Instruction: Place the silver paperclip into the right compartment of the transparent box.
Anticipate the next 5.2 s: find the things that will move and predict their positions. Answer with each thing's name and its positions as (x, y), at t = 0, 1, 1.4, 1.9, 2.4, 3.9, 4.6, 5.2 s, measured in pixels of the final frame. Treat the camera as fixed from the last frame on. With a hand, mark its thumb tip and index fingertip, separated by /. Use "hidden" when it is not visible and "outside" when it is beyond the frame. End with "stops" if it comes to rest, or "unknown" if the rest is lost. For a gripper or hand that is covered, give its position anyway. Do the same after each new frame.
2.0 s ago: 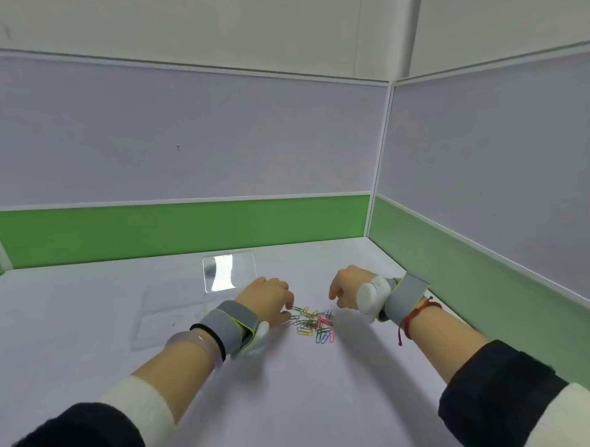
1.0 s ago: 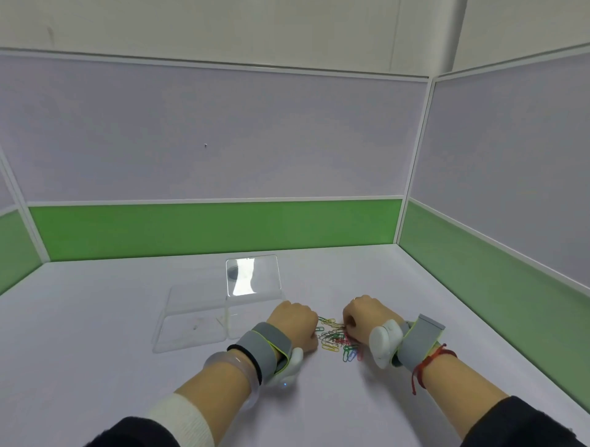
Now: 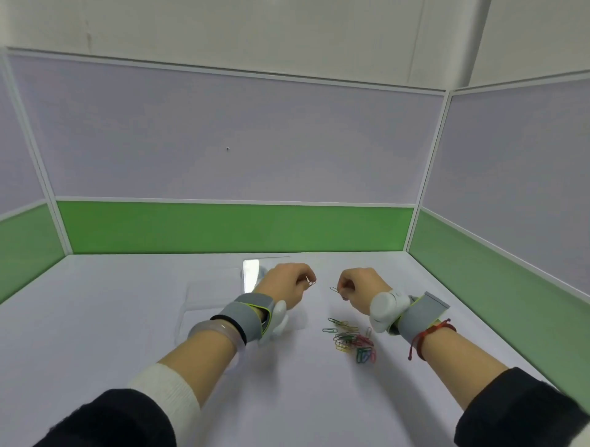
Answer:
silver paperclip: (309, 281) (260, 323) (260, 323) hidden hidden hidden hidden hidden
silver paperclip: (334, 289) (282, 291) (273, 316) (273, 316) hidden hidden hidden hidden
green paperclip: (329, 330) (329, 330) (329, 330) (329, 330) (329, 330) (328, 319) (336, 307) (346, 316)
yellow paperclip: hidden hidden hidden hidden (345, 326) (348, 313) (341, 304) (358, 310)
left hand: (303, 278)/(313, 277) (254, 282)/(268, 284) (253, 285)/(268, 289) (278, 290)/(288, 290) (323, 315)/(330, 311) (316, 304)/(316, 306) (325, 303)/(329, 304) (335, 314)/(337, 315)
right hand: (352, 286)/(341, 290) (288, 284)/(279, 286) (295, 310)/(287, 315) (320, 304)/(315, 309) (359, 308)/(346, 309) (359, 304)/(352, 305) (352, 296)/(343, 299) (370, 301)/(358, 302)

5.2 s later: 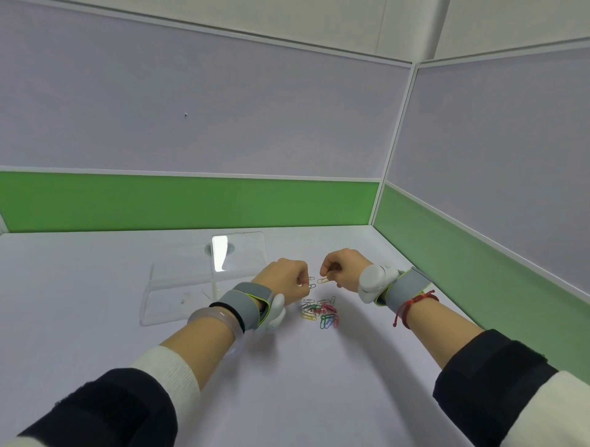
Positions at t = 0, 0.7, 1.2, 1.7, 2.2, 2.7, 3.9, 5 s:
green paperclip: (312, 286) (267, 270) (195, 268) (197, 275) (200, 281) (202, 287) stops
yellow paperclip: (323, 280) (280, 274) (207, 269) (189, 307) stops
left hand: (301, 285)/(303, 285) (254, 264)/(257, 267) (177, 263)/(184, 266) (199, 269)/(206, 280) (266, 276)/(271, 275) (295, 304)/(301, 305) (286, 280)/(286, 285) (173, 266)/(180, 257)
right hand: (335, 271)/(324, 273) (290, 263)/(281, 265) (218, 258)/(211, 260) (255, 260)/(243, 265) (301, 270)/(294, 274) (306, 294)/(299, 299) (317, 268)/(308, 273) (215, 260)/(196, 260)

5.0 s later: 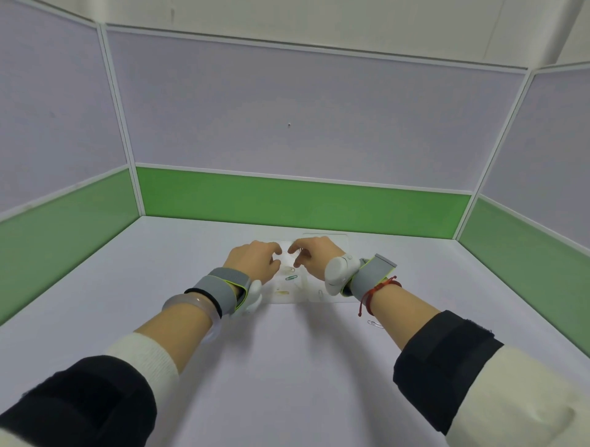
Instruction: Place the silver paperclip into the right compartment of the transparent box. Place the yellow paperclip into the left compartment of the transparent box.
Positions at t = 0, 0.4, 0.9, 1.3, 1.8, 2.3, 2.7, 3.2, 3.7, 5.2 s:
silver paperclip: (374, 323) (374, 323) (374, 323) (374, 323) (375, 314) (375, 304) (376, 297) (351, 266) (337, 292) hidden
silver paperclip: hidden hidden hidden hidden hidden hidden (379, 294) (368, 259) (345, 284) hidden
left hand: (274, 255)/(279, 249) (292, 266)/(303, 262) (311, 281)/(316, 286) (353, 294)/(359, 295) (375, 313)/(376, 318) (373, 296)/(370, 298) (369, 290)/(367, 292) (344, 260)/(342, 262) (334, 256)/(338, 256) (388, 300)/(385, 303)
right hand: (310, 254)/(291, 252) (341, 270)/(324, 267) (354, 290)/(342, 288) (394, 285)/(379, 285) (423, 304)/(409, 306) (394, 305)/(379, 307) (388, 301)/(385, 304) (384, 263)/(374, 262) (368, 254)/(362, 247) (421, 307)/(411, 309)

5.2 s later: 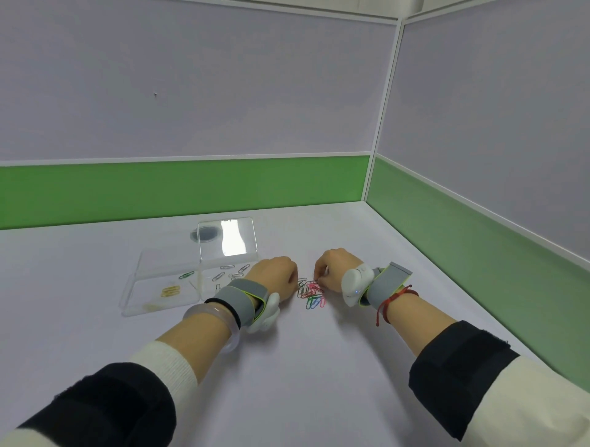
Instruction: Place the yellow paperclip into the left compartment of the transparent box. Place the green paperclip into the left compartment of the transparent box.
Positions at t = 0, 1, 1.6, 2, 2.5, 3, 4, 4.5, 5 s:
silver paperclip: hidden (281, 253) (244, 267) hidden hidden hidden hidden hidden hidden
green paperclip: (287, 271) (287, 271) (287, 271) (287, 271) (289, 271) (290, 273) (187, 255) (183, 263) (178, 271)
silver paperclip: hidden hidden hidden hidden hidden (299, 276) (225, 247) (225, 273) hidden
left hand: (291, 276)/(290, 279) (241, 245)/(254, 245) (232, 240)/(243, 239) (272, 257)/(277, 249) (286, 263)/(292, 261) (283, 263)/(283, 266) (165, 244)/(184, 246) (167, 240)/(183, 243) (238, 247)/(243, 247)
right hand: (324, 276)/(317, 279) (294, 246)/(280, 249) (284, 238)/(274, 240) (318, 255)/(306, 255) (312, 271)/(299, 276) (310, 274)/(313, 277) (238, 239)/(237, 245) (247, 240)/(239, 244) (305, 249)/(295, 255)

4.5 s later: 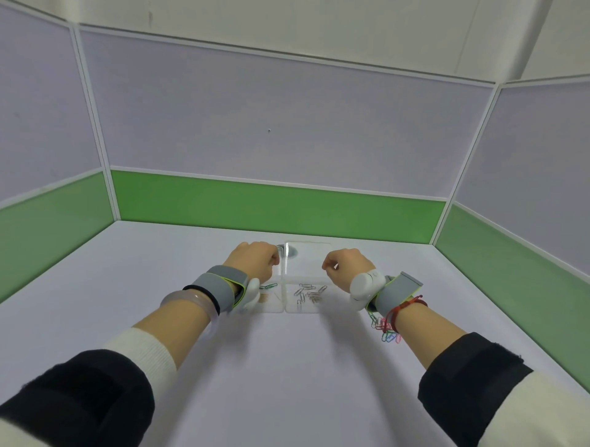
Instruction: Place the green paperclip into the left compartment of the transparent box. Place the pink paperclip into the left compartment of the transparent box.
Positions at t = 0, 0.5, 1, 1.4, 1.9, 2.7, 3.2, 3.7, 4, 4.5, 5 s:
green paperclip: (272, 274) (267, 281) (261, 287) stops
green paperclip: hidden (372, 318) (372, 318) (368, 306) (361, 291) (261, 263) (254, 265) (254, 300) stops
pink paperclip: hidden hidden hidden (382, 320) (376, 302) (268, 264) (264, 271) (275, 296) stops
left hand: (267, 252)/(276, 257) (324, 270)/(326, 270) (364, 306)/(375, 307) (369, 303)/(370, 308) (353, 280)/(354, 281) (257, 258)/(261, 258) (242, 264)/(247, 263) (247, 261)/(256, 260) (267, 261)/(274, 262) (322, 274)/(325, 273) (376, 313)/(376, 310)
right hand: (332, 264)/(323, 267) (385, 282)/(373, 287) (395, 317)/(382, 316) (394, 318)/(390, 318) (391, 300)/(382, 300) (271, 259)/(271, 260) (270, 265)/(264, 264) (283, 261)/(272, 265) (306, 260)/(295, 264) (366, 274)/(353, 275) (399, 310)/(383, 307)

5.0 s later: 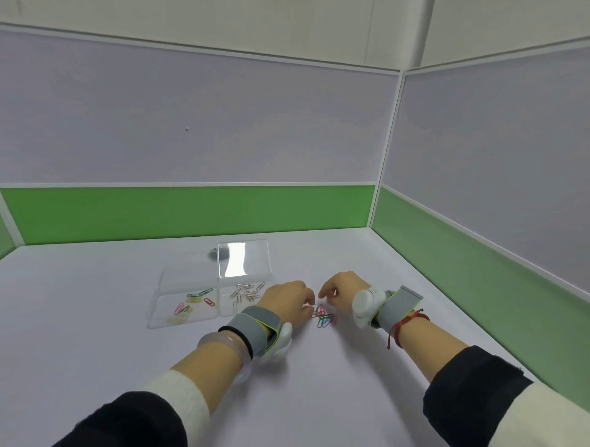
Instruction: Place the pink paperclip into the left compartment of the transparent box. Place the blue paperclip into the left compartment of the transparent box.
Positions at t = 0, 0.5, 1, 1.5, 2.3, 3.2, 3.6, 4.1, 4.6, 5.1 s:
red paperclip: hidden (317, 311) (305, 296) (232, 282) (166, 312) stops
pink paperclip: hidden (323, 310) (317, 295) (262, 284) (184, 304) stops
pink paperclip: hidden hidden hidden hidden hidden (336, 323) (336, 323) (335, 319) (312, 304) (288, 288)
left hand: (311, 301)/(313, 298) (313, 302)/(314, 306) (294, 288)/(299, 290) (219, 275)/(230, 275) (174, 267)/(182, 261) (289, 285)/(293, 280) (312, 306)/(315, 306) (321, 312)/(321, 312) (307, 309)/(314, 297) (265, 286)/(275, 286)
right hand: (334, 294)/(320, 295) (329, 304)/(324, 307) (332, 289)/(323, 294) (273, 272)/(263, 277) (227, 262)/(219, 264) (321, 280)/(308, 282) (339, 314)/(328, 312) (337, 316)/(331, 315) (339, 302)/(332, 307) (300, 280)/(292, 282)

